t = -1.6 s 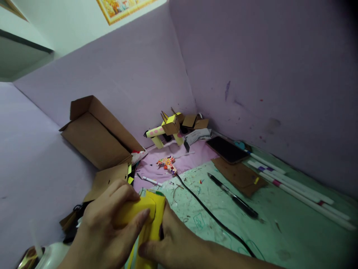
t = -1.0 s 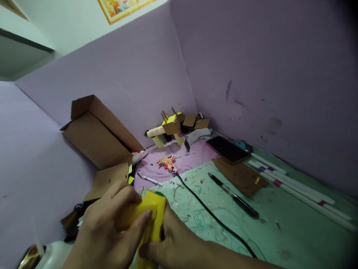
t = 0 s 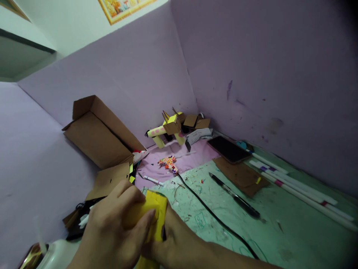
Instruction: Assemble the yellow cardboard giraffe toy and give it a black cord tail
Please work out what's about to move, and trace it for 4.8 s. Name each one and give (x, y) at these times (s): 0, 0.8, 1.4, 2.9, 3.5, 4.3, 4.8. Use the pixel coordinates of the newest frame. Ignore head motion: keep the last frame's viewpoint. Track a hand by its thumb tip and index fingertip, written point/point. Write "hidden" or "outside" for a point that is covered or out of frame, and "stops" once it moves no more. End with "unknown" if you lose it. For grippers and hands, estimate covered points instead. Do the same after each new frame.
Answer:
yellow cardboard giraffe toy: (153, 226) (154, 226) (154, 226) (157, 222) (145, 207) (144, 207) (134, 198)
right hand: (143, 254)/(133, 209) (145, 252)/(134, 207) (142, 254)/(132, 212) (158, 193)/(154, 189) (175, 170)/(181, 161) unknown

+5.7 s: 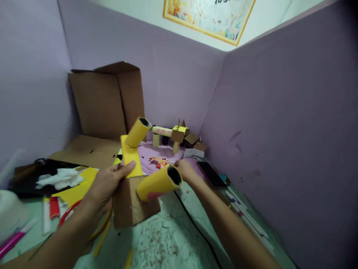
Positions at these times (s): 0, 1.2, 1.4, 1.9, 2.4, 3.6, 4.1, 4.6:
yellow cardboard giraffe toy: hidden (145, 183) (143, 183) (143, 184) (143, 183) (136, 179) (158, 200) (158, 200)
floral-patterned hot glue gun: (161, 162) (173, 151) (158, 149) (145, 149) (137, 151) (171, 162) (175, 182) (175, 182)
right hand: (169, 167)/(173, 172) (175, 166)/(178, 155) (161, 164)/(162, 153) (152, 162)/(154, 151) (146, 162)/(150, 153) (171, 164)/(172, 162) (179, 162)/(185, 144) (175, 166)/(173, 153)

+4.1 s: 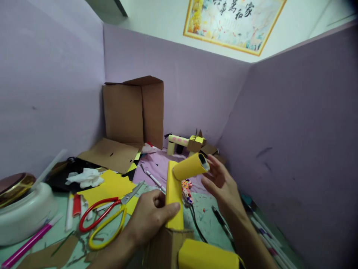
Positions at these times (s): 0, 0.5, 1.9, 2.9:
yellow cardboard giraffe toy: (175, 217) (175, 216) (178, 224) (178, 223)
left hand: (180, 204)/(171, 209) (178, 217)/(177, 211) (182, 217)/(181, 217) (181, 215)/(182, 214)
right hand: (199, 176)/(205, 157) (195, 181)/(194, 167) (188, 178)/(186, 164) (187, 178)/(186, 164)

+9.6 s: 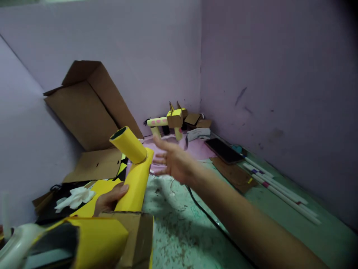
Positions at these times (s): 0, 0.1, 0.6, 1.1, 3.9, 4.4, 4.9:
yellow cardboard giraffe toy: hidden (142, 198) (143, 206) (138, 207) (138, 175) stops
right hand: (150, 130)/(146, 141) (150, 139)/(140, 154) (155, 145)/(145, 146) (154, 165)/(155, 144) (125, 217)/(144, 129) (136, 213)/(144, 132) (134, 211)/(140, 132)

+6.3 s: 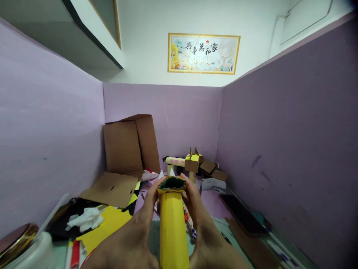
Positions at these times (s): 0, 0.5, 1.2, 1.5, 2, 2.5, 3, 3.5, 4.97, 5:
yellow cardboard giraffe toy: (172, 217) (175, 217) (176, 209) (171, 232) (150, 221) (148, 188) (151, 182) (154, 186) (152, 182) (152, 182)
left hand: (173, 201)/(170, 172) (167, 202)/(171, 178) outside/(163, 175) (176, 220)/(181, 184) (161, 205)/(170, 193) (156, 196)/(159, 183) (174, 192)/(167, 185) (169, 200)/(166, 195) (148, 188)/(160, 193) (147, 188)/(160, 193)
right hand: (174, 201)/(175, 174) (171, 198)/(174, 174) (184, 232)/(183, 174) (199, 177)/(174, 186) (190, 191)/(180, 186) (185, 196)/(179, 186) (176, 199)/(179, 188) (200, 180)/(193, 171) (170, 213)/(172, 206) (170, 213)/(172, 206)

